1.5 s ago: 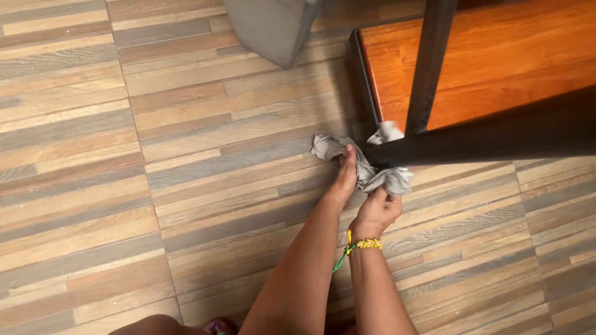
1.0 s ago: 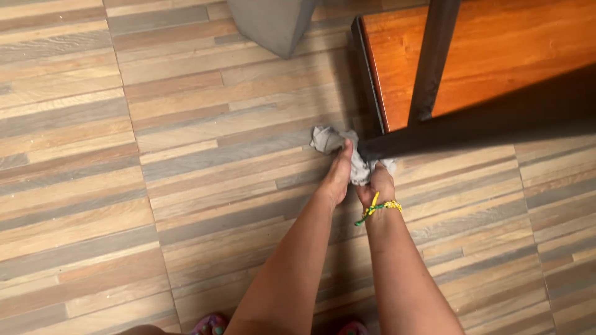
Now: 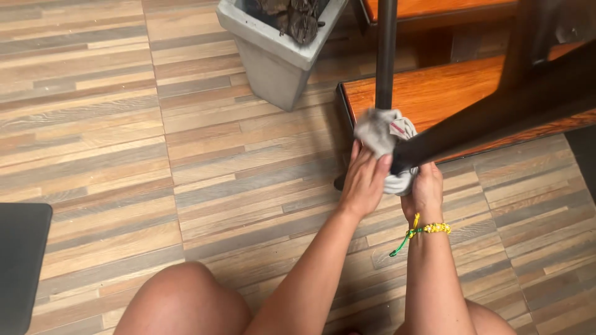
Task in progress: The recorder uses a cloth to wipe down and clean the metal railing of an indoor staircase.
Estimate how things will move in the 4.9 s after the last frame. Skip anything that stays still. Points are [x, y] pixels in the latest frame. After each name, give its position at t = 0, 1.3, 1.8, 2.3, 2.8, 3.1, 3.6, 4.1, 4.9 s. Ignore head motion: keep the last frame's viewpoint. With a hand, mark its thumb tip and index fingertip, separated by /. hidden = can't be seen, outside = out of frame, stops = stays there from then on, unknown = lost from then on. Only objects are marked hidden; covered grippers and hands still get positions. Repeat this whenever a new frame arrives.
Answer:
light gray cloth: [386, 141] [436, 128] outside [558, 126] [430, 206] outside hidden hidden outside
left hand: [387, 159]/[392, 145] [452, 146]/[454, 108] [541, 59]/[502, 125] [518, 21]/[471, 52] [463, 236]/[442, 185] outside/[537, 239] unknown
right hand: [423, 148]/[409, 144] [501, 143]/[468, 122] unknown

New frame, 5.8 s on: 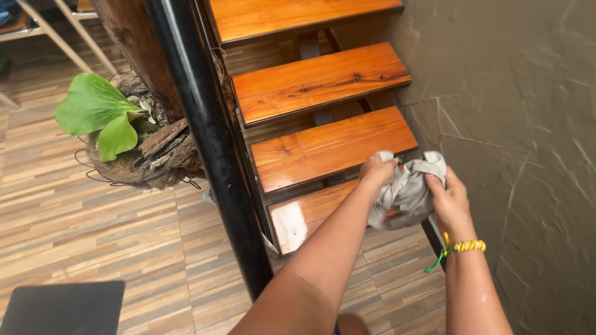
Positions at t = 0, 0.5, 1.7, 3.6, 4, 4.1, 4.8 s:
light gray cloth: [406, 190] [388, 115] [324, 2] outside outside outside outside
left hand: [398, 159]/[387, 158] [378, 105]/[375, 99] outside unknown
right hand: [427, 175]/[427, 162] [409, 116]/[412, 80] outside outside outside outside outside

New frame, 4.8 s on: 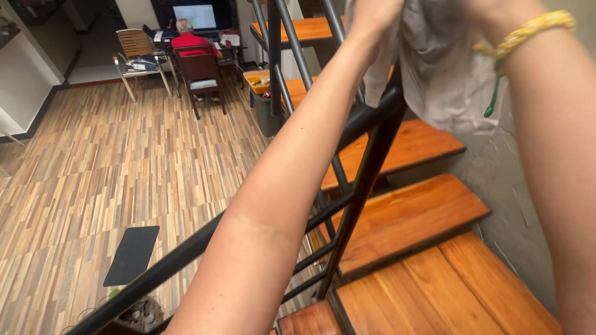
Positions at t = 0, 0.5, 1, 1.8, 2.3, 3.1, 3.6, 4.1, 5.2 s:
light gray cloth: [442, 65] [387, 70] [399, 10] [382, 65] [304, 26] [278, 71] [265, 44] [283, 96] [305, 125]
left hand: outside outside outside [351, 88]/[334, 57] [317, 62]/[286, 14] [303, 107]/[272, 70] [304, 102]/[261, 55] [268, 42]/[231, 26] [301, 100]/[250, 56]
right hand: [433, 18]/[427, 11] outside outside [390, 46]/[378, 28] [288, 18]/[282, 10] [263, 79]/[255, 67] [246, 50]/[237, 41] unknown

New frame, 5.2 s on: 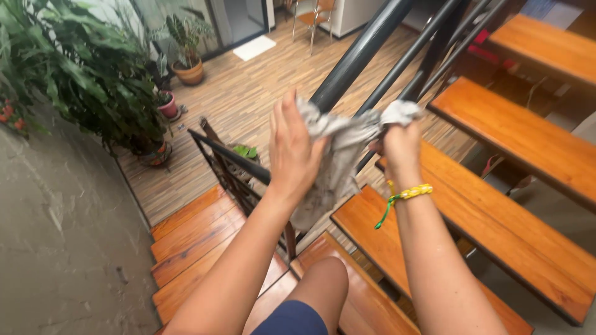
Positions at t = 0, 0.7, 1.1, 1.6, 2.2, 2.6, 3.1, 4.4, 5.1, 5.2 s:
light gray cloth: [340, 154] [412, 66] [399, 106] [446, 53] [401, 93] [477, 25] [486, 14] [454, 33] outside outside
left hand: [327, 133]/[293, 87] [408, 58]/[379, 21] [392, 123]/[369, 73] outside [392, 108]/[370, 55] [489, 7]/outside [479, 24]/outside outside outside outside
right hand: [389, 109]/[383, 117] outside [402, 92]/[446, 69] outside [395, 79]/[394, 51] outside [499, 15]/outside outside outside outside

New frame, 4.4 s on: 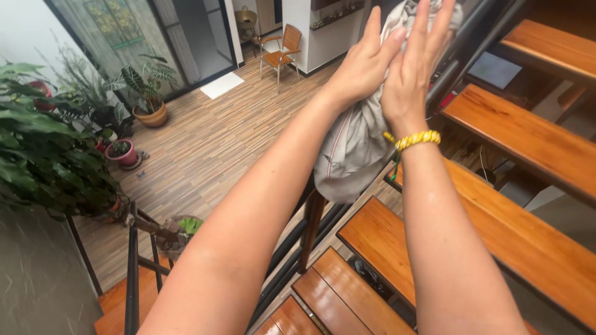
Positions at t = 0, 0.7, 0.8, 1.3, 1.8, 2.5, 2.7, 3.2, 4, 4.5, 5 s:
light gray cloth: [365, 126] [400, 47] [416, 26] outside [417, 110] [472, 23] [447, 64] [348, 180] [404, 90] [425, 62] [455, 35]
left hand: [399, 34]/[373, 8] [403, 49]/[361, 14] [418, 30]/outside outside [415, 114]/[384, 71] [473, 27]/outside [445, 78]/[406, 40] [350, 198]/[323, 150] [385, 28]/outside [433, 27]/outside outside
right hand: [402, 40]/[427, 2] [424, 38]/[433, 25] [440, 20]/[436, 12] outside [427, 100]/[412, 91] [493, 15]/[465, 21] [461, 63]/[439, 63] [355, 173]/[359, 162] [445, 75]/[460, 55] outside outside

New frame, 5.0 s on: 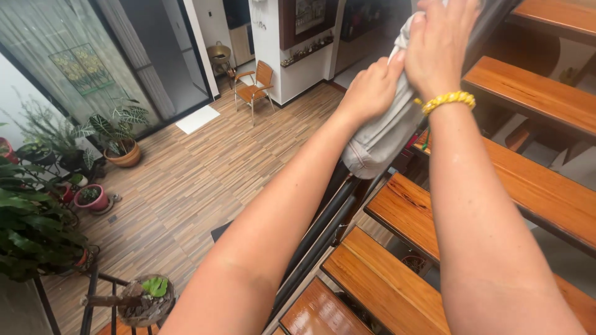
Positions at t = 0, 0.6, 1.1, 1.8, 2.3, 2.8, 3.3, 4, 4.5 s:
light gray cloth: [391, 116] [371, 152] [411, 125] [456, 98] [429, 116] [425, 118] [478, 106] [480, 70] [490, 75]
left hand: [399, 62]/[396, 69] [363, 171]/[343, 150] [411, 117]/[387, 96] [486, 25]/[454, 19] [473, 61]/[425, 46] [443, 138]/[393, 130] [519, 83]/[463, 79] [516, 14]/[477, 32] [499, 53]/[479, 43]
right hand: [415, 27]/[418, 15] [378, 138]/[389, 112] [427, 81]/[478, 42] outside [508, 5]/[477, 10] [454, 76]/[461, 66] [559, 2]/[518, 6] outside [519, 46]/[506, 64]

